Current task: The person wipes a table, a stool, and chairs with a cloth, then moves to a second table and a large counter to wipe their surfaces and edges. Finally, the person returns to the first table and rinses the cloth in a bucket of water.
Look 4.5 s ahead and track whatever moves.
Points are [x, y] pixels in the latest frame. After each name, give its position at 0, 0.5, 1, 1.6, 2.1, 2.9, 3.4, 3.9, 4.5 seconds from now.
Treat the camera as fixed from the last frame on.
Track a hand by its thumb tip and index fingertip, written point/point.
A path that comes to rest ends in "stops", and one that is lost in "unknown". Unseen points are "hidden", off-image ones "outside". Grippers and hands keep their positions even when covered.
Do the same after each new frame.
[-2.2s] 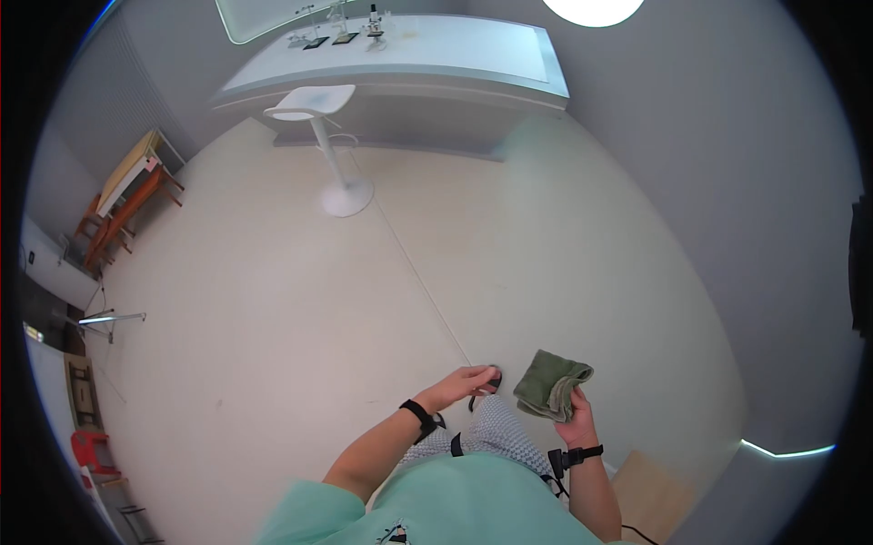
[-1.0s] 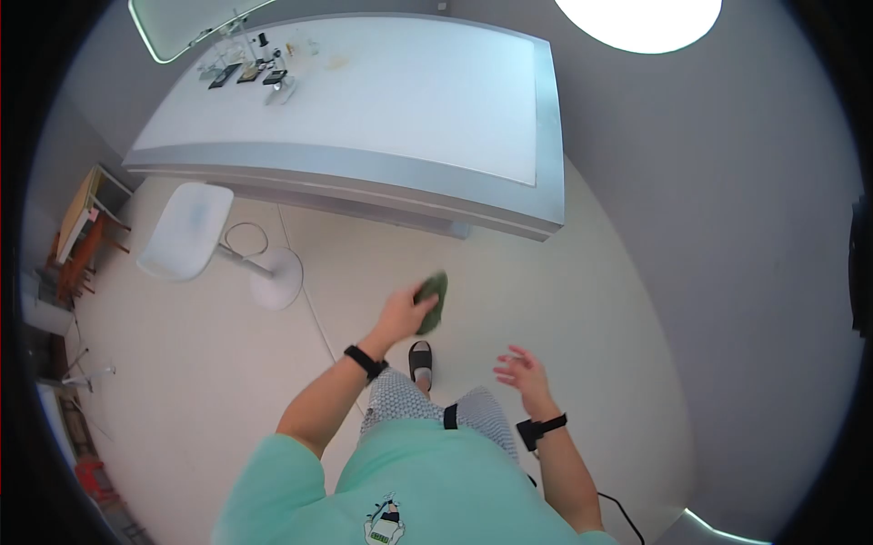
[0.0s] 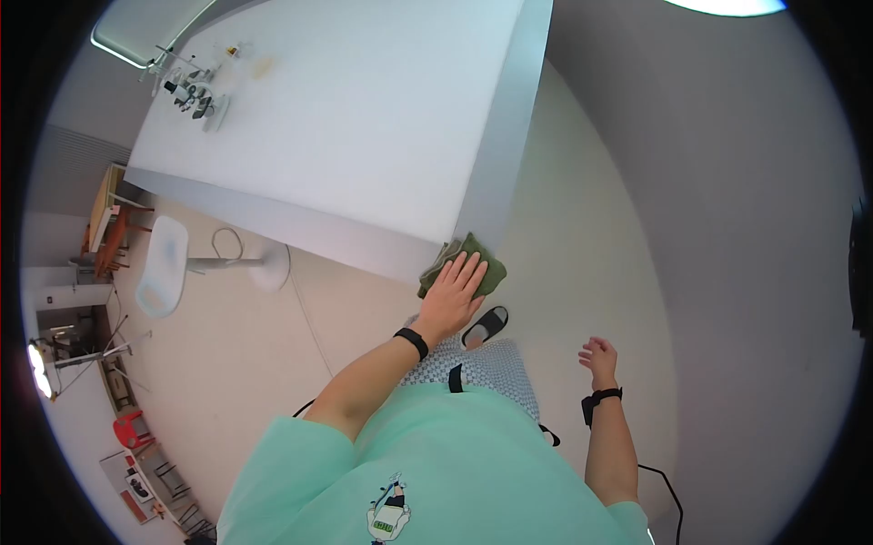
green cleaning cloth: [462, 268] [501, 153] [484, 219] [527, 57] outside [507, 96] [472, 191] [425, 269] [306, 227]
left hand: [484, 295]/[485, 261] [524, 163]/[515, 134] [494, 250]/[501, 212] [539, 72]/[541, 48] [544, 10]/outside [526, 112]/[519, 88] [493, 219]/[480, 194] [442, 290]/[429, 274] [439, 417]/[421, 417]
right hand: [589, 342]/[587, 339] [601, 364]/[599, 362] [667, 311]/[662, 313] [663, 245]/[659, 250] [641, 126]/[637, 131] [540, 102]/[518, 89] [513, 195]/[484, 181] [459, 277]/[433, 267] [322, 240]/[307, 219]

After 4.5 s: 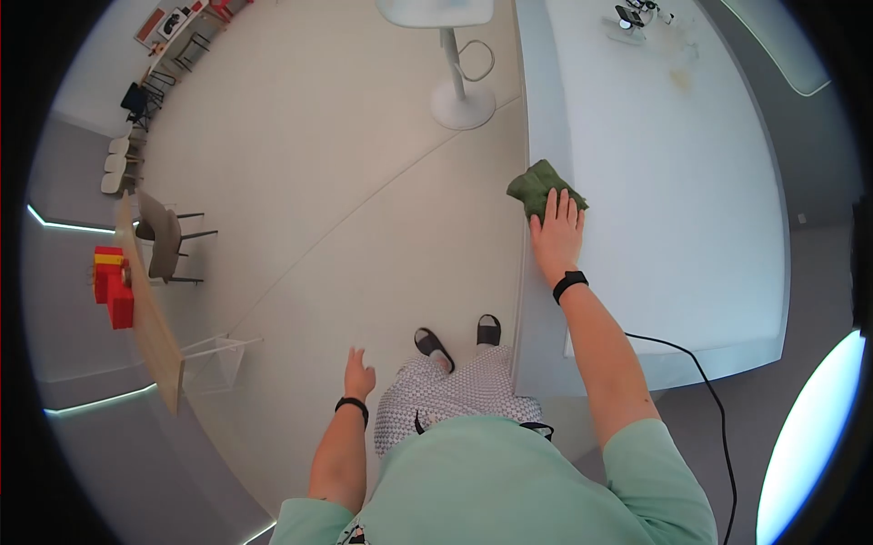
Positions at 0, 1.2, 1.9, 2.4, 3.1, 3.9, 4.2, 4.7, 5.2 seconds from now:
green cleaning cloth: [546, 192] [543, 44] [557, 28] [551, 11] outside outside outside outside outside
left hand: [369, 368]/[361, 349] [308, 215]/[309, 215] [286, 131]/[287, 134] [299, 60]/[301, 62] outside outside outside outside outside
right hand: [535, 216]/[554, 192] [538, 60]/[545, 37] [546, 33]/[566, 25] [539, 18]/[557, 7] outside outside outside outside outside

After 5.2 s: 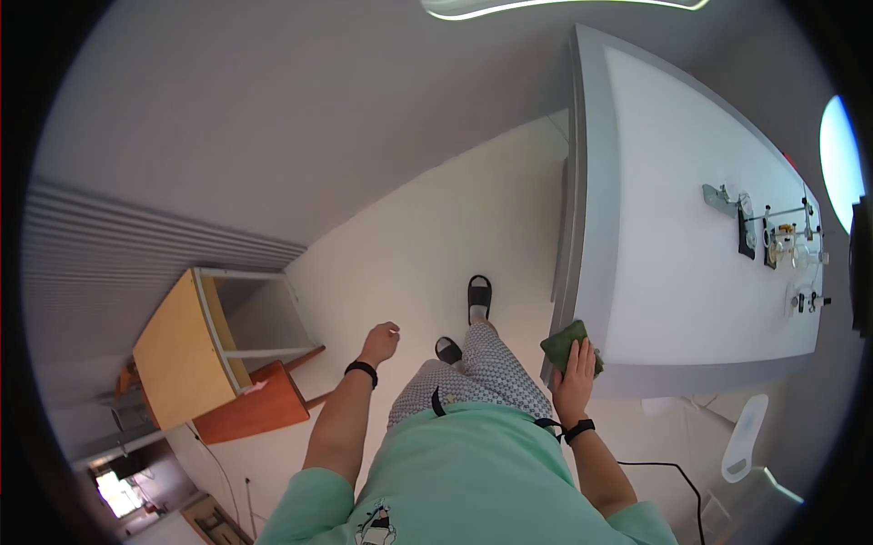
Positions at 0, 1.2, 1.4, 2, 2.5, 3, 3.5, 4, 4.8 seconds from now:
green cleaning cloth: [570, 350] [585, 144] [589, 120] [592, 70] [590, 45] [579, 126] [549, 339] [561, 381] [554, 395]
left hand: [397, 334]/[397, 330] [573, 152]/[594, 144] [585, 127]/[599, 130] [585, 69]/[595, 67] [586, 43]/[592, 38] [577, 129]/[574, 132] [551, 343]/[555, 349] [556, 362]/[567, 380] [566, 397]/[567, 394]
right hand: [560, 367]/[578, 342] [588, 163]/[596, 152] [595, 139]/[603, 129] [602, 187]/[617, 188] [591, 204]/[612, 209] [591, 221]/[614, 228] [460, 405]/[470, 421] [376, 350]/[369, 357] [373, 402]/[370, 401]

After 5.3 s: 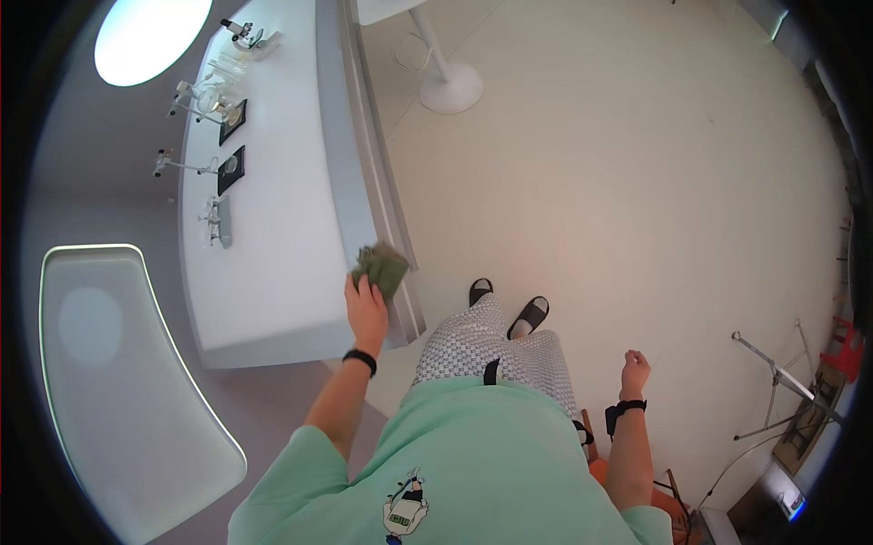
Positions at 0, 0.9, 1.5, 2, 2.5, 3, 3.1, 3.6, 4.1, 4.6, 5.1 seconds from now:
green cleaning cloth: [379, 271] [359, 82] [394, 213] [364, 52] [337, 18] [334, 32] [334, 19] [311, 75] [330, 13] outside outside
left hand: [376, 289]/[365, 275] [367, 93]/[365, 85] [389, 212]/[383, 214] [359, 52]/[359, 50] [339, 25]/[334, 20] [337, 38]/[330, 29] [333, 23]/[333, 16] [307, 86]/[303, 79] [331, 18]/[327, 11] outside outside
right hand: [628, 353]/[628, 351] [573, 184]/[577, 184] [614, 208]/[615, 215] [572, 118]/[575, 126] [505, 27]/[506, 38] outside/[449, 7] outside/[468, 6] [474, 4]/[472, 14] [488, 3]/[486, 12] [528, 25]/[526, 32] [539, 38]/[537, 45]

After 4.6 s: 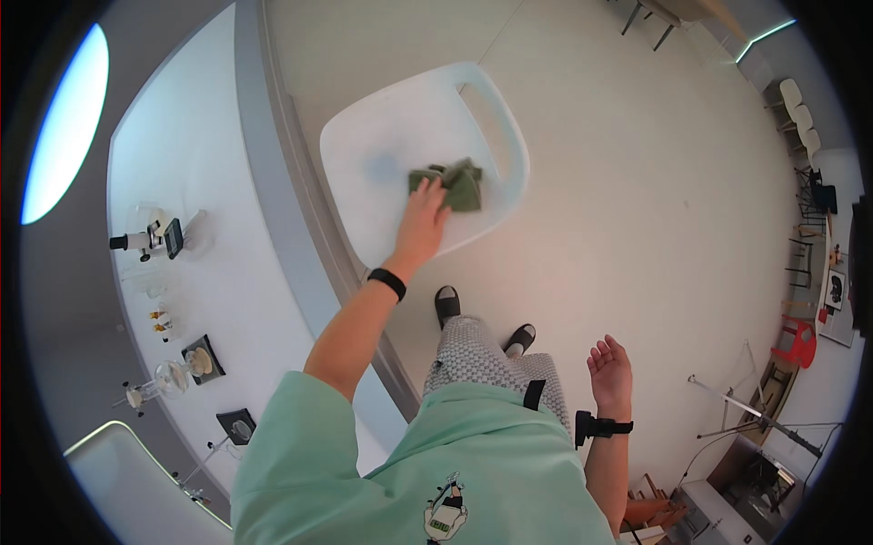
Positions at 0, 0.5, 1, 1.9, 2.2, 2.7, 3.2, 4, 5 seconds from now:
green cleaning cloth: [449, 187] [371, 138] [490, 132] [636, 339] [672, 374] [679, 384] [737, 370] [787, 325] [808, 309]
left hand: [443, 209]/[441, 187] [351, 137]/[342, 134] [486, 140]/[482, 123] [634, 334]/[632, 321] [677, 352]/[667, 356] [693, 373]/[682, 377] [747, 367]/[741, 363] [789, 325]/[787, 324] [808, 312]/[805, 312]
right hand: [615, 342]/[606, 337] [618, 351]/[610, 346] [617, 358]/[608, 353] [683, 362]/[662, 346] [692, 391]/[684, 369] [682, 392]/[674, 391] [732, 382]/[731, 375] [786, 339]/[778, 335] [810, 309]/[806, 305]

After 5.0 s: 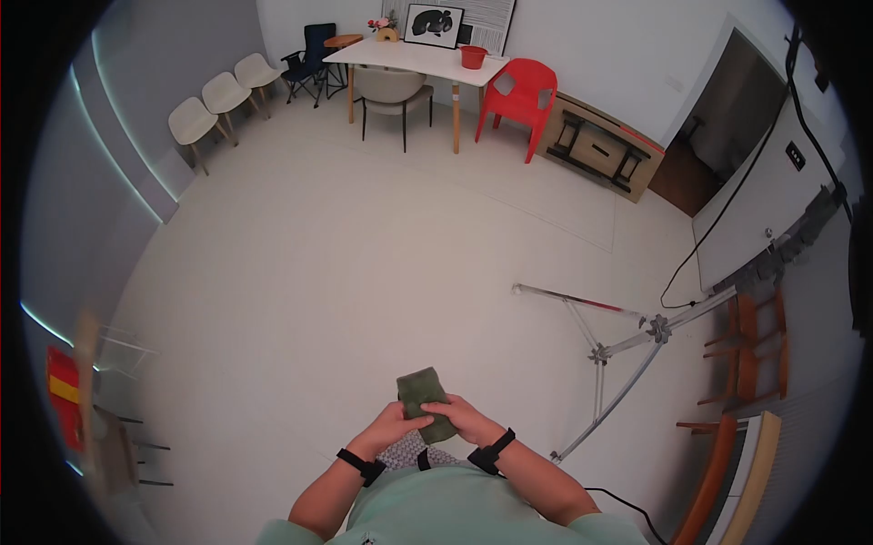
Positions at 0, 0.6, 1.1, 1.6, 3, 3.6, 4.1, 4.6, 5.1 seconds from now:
green cleaning cloth: [426, 403] [466, 216] [461, 134] [479, 81] [482, 51] [474, 47] [476, 60] [473, 48] [475, 56]
left hand: [431, 418]/[435, 406] [465, 226]/[455, 225] [457, 132]/[455, 133] [471, 75]/[473, 77] [473, 54]/[472, 55] [470, 46]/[468, 43] [472, 64]/[471, 60] [474, 42]/[475, 46] [471, 58]/[469, 56]
right hand: [424, 403]/[416, 399] [464, 204]/[462, 205] [465, 121]/[456, 128] [490, 79]/[485, 83] [484, 47]/[484, 50] [477, 43]/[476, 48] [477, 52]/[472, 57] stops

